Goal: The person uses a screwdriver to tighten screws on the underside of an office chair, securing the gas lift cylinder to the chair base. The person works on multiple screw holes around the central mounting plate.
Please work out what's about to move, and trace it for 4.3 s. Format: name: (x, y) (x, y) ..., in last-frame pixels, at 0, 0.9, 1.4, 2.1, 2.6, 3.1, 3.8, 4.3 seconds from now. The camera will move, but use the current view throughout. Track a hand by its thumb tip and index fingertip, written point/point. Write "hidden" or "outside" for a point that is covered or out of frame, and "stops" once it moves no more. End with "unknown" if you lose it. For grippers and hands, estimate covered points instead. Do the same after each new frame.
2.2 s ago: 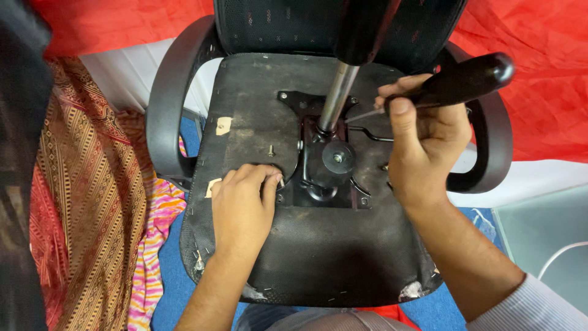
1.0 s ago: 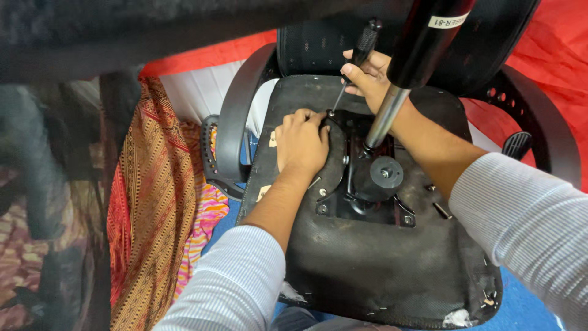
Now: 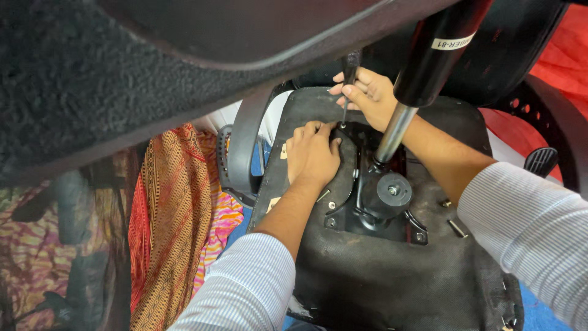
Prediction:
black-handled screwdriver: (350, 74) (355, 70) (344, 74) (490, 70) (462, 162) (564, 190) outside outside
left hand: (338, 142)/(334, 122) (338, 143)/(336, 123) (339, 143)/(337, 124) (334, 144)/(334, 125) (336, 146)/(332, 125) (339, 128)/(333, 111) (507, 184)/(501, 156) (487, 144)/(488, 126)
right hand: (345, 88)/(337, 80) (346, 89)/(347, 77) (337, 90)/(337, 77) (483, 73)/(474, 71) (442, 170)/(443, 157) (554, 193)/(539, 175) outside (561, 128)/(576, 109)

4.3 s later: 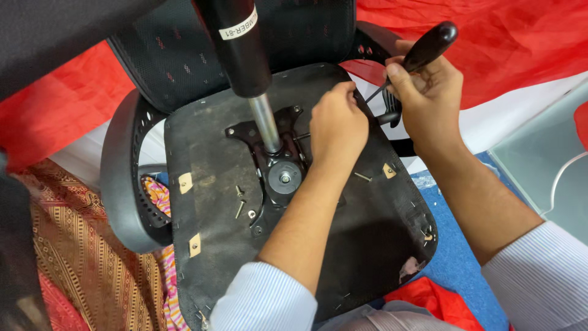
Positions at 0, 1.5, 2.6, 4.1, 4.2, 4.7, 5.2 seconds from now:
black-handled screwdriver: (415, 58) (381, 62) (384, 59) (387, 59) stops
left hand: (354, 101)/(350, 85) (356, 126)/(353, 119) stops
right hand: (392, 68)/(398, 48) (368, 69)/(389, 16) (386, 48)/(388, 7) (394, 48)/(388, 12) stops

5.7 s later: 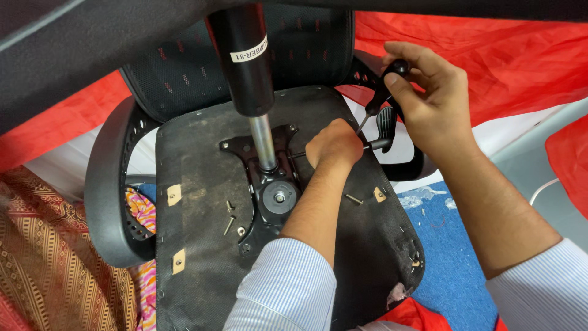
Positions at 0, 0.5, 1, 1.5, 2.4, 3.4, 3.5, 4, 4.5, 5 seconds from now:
right hand: (388, 79)/(386, 49) (385, 78)/(383, 52) (379, 94)/(383, 65) (380, 84)/(381, 54) (388, 82)/(389, 45) (385, 80)/(388, 57) (388, 78)/(387, 53) (383, 82)/(389, 51) (387, 74)/(392, 45) (395, 73)/(393, 43)

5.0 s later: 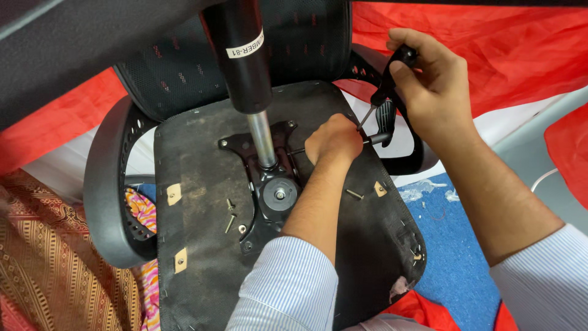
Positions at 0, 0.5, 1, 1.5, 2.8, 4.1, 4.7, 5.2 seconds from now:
black-handled screwdriver: (388, 81) (386, 82) (385, 78) (379, 78) (378, 85) (412, 76) (426, 108) (315, 172)
metal screw: hidden hidden hidden hidden hidden (339, 113) (338, 209) (228, 208)
left hand: (349, 136)/(348, 132) (350, 135)/(349, 133) (349, 134)/(347, 132) (348, 136)/(347, 133) (347, 136)/(346, 132) (343, 108)/(340, 105) (342, 217)/(332, 208) (226, 229)/(224, 224)
right hand: (390, 63)/(387, 32) (389, 76)/(393, 45) (391, 67)/(389, 38) (387, 71)/(386, 38) (376, 73)/(384, 56) (449, 54)/(462, 32) (486, 65)/(478, 41) (301, 113)/(280, 108)

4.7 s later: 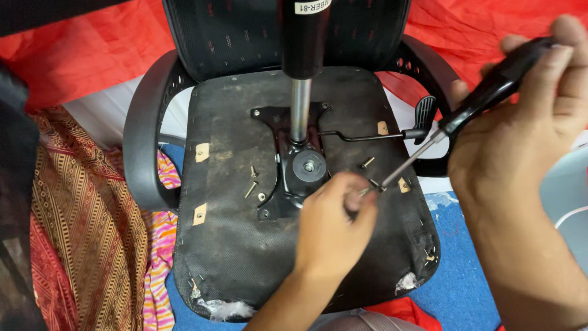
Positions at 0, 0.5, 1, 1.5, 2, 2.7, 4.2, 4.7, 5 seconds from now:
black-handled screwdriver: (478, 101) (355, 146) (368, 119) (337, 98) (274, 43) (265, 71) (264, 62) (276, 49) (345, 76)
metal screw: (364, 192) (253, 176) (264, 174) (273, 172) (281, 170) stops
left hand: (373, 195)/(364, 186) (257, 189)/(255, 185) (273, 173)/(271, 169) (272, 163)/(269, 169) (272, 128)/(264, 125) (274, 134)/(269, 120) stops
right hand: (554, 63)/(548, 39) (356, 84)/(333, 79) (375, 80)/(361, 67) (312, 35)/(309, 23) (265, 42)/(264, 9) (264, 59)/(260, 25) (263, 69)/(257, 36) (276, 59)/(271, 25) (335, 29)/(323, 24)

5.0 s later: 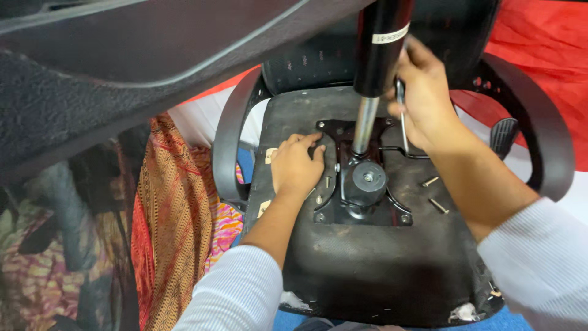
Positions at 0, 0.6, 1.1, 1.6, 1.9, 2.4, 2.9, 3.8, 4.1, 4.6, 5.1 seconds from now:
black-handled screwdriver: (401, 97) (400, 131) (296, 156) (287, 99) (302, 97) (301, 99) (302, 97) (303, 97) (304, 96) (314, 86) (310, 101)
left hand: (322, 149)/(319, 136) (326, 140)/(322, 133) (289, 139)/(291, 123) (297, 89)/(283, 78) (311, 90)/(299, 77) (311, 92)/(299, 81) (313, 92)/(302, 76) (312, 91)/(303, 76) (316, 89)/(305, 72) (320, 85)/(321, 73) (332, 79)/(325, 86)
right hand: (394, 52)/(382, 47) (385, 135)/(382, 117) (318, 185)/(311, 135) (348, 181)/(343, 167) (351, 183)/(345, 166) (354, 187)/(347, 169) stops

